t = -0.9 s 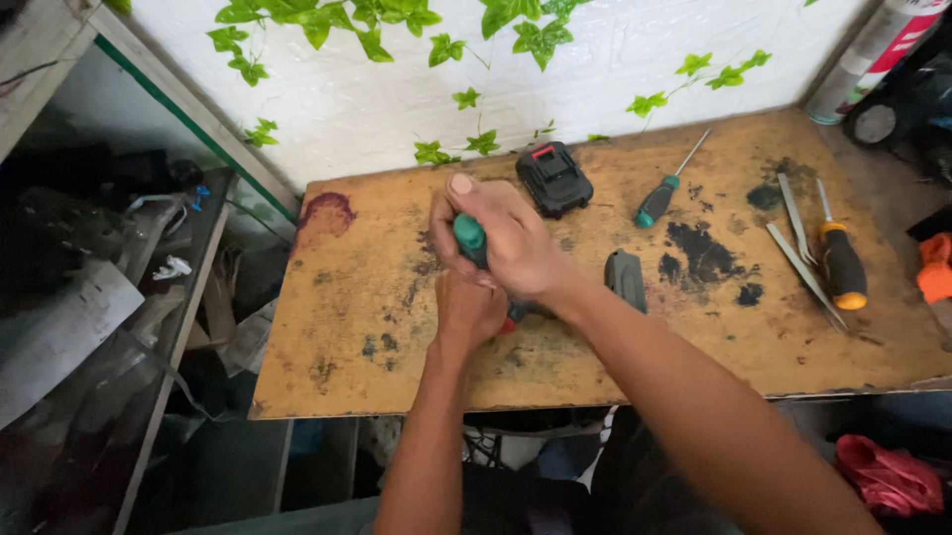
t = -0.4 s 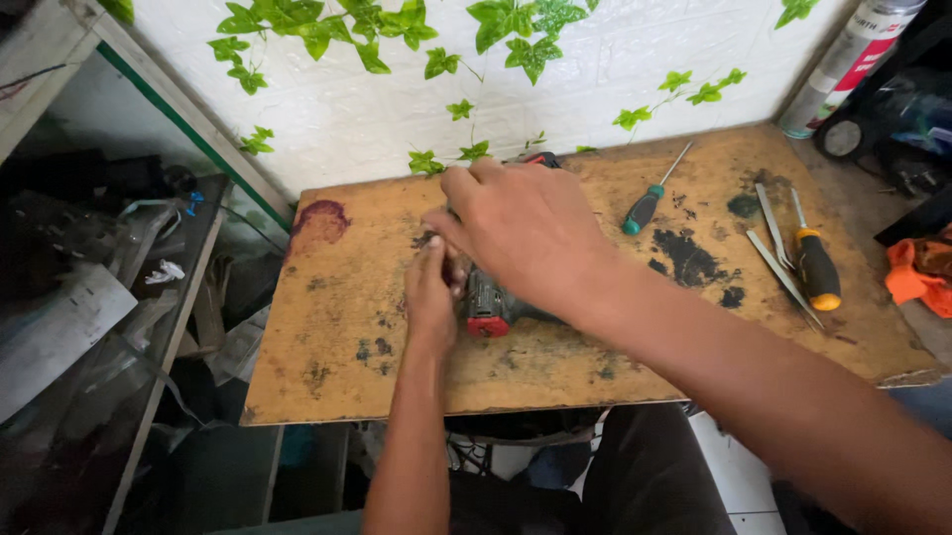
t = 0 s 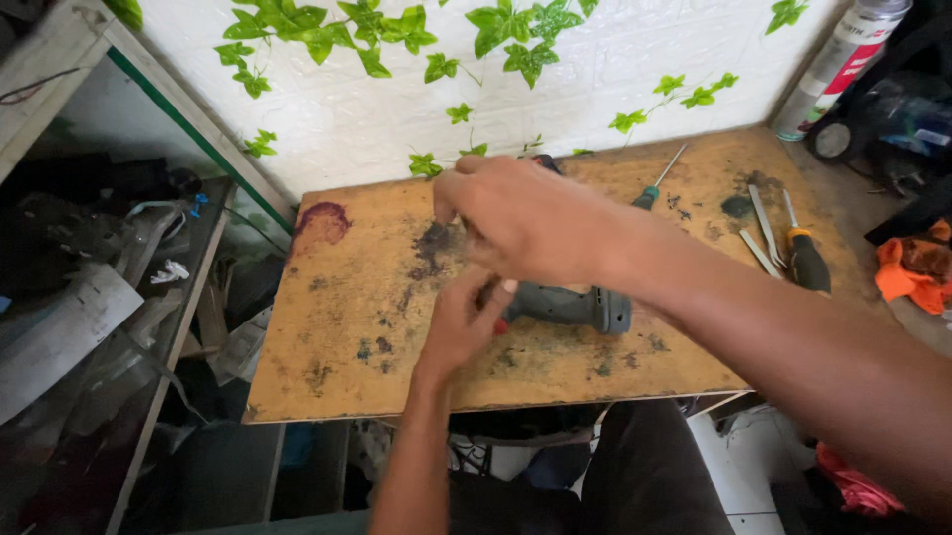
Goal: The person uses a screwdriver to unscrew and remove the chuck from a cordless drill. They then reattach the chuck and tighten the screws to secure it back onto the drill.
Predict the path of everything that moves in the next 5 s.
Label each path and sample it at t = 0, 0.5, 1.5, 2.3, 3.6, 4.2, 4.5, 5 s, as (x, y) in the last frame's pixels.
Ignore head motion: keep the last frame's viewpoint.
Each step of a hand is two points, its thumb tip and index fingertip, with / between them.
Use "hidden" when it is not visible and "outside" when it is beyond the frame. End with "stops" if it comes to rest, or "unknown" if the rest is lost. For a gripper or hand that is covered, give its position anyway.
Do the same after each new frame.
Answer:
large screwdriver with green and black handle: (479, 247) (484, 250) (489, 229) (488, 220) (469, 223) (463, 194) (483, 208) (491, 219)
left hand: (512, 279)/(525, 273) (514, 273)/(504, 306) (512, 274)/(519, 293) (511, 283)/(486, 308) (504, 280)/(492, 310) (504, 279)/(506, 291) (502, 281)/(513, 273) (500, 285)/(515, 276)
right hand: (473, 236)/(459, 225) (459, 198)/(497, 197) (494, 221)/(486, 214) (462, 229)/(503, 201) (464, 191)/(457, 181) (440, 206)/(458, 170) (490, 181)/(458, 161) (493, 187)/(471, 166)

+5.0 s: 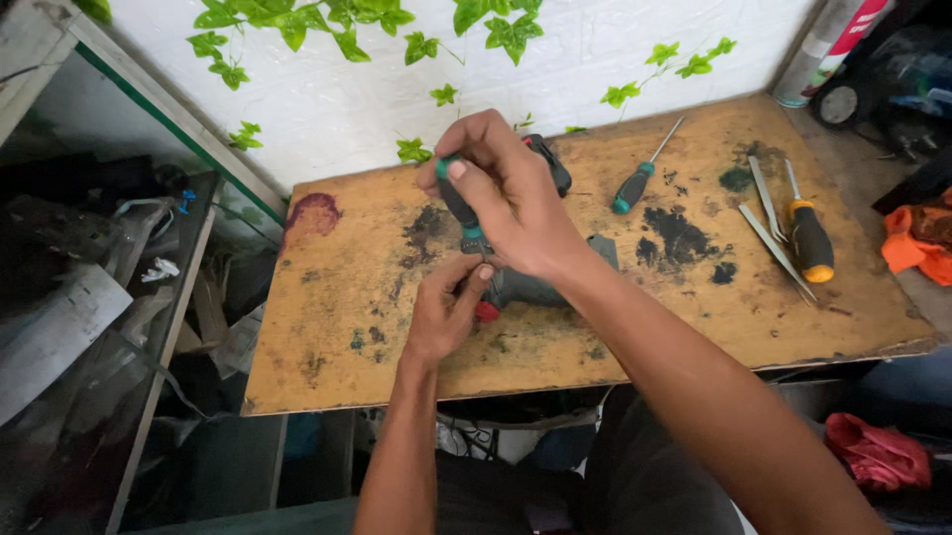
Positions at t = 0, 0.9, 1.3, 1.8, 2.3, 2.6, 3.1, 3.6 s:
large screwdriver with green and black handle: (461, 205) (451, 203) (455, 191) (430, 190) (436, 183) (453, 172) (537, 121) (787, 242)
left hand: (486, 272)/(503, 262) (484, 263)/(493, 274) (492, 262)/(477, 281) (487, 259)/(472, 272) (501, 266)/(474, 268) (508, 304)/(490, 287) (493, 278)/(487, 270) (649, 191)/(629, 199)
right hand: (461, 171)/(437, 150) (448, 174)/(417, 171) (424, 191)/(419, 156) (422, 195)/(426, 136) (432, 198)/(440, 145) (445, 195)/(456, 141) (518, 141)/(555, 88) (781, 249)/(819, 237)

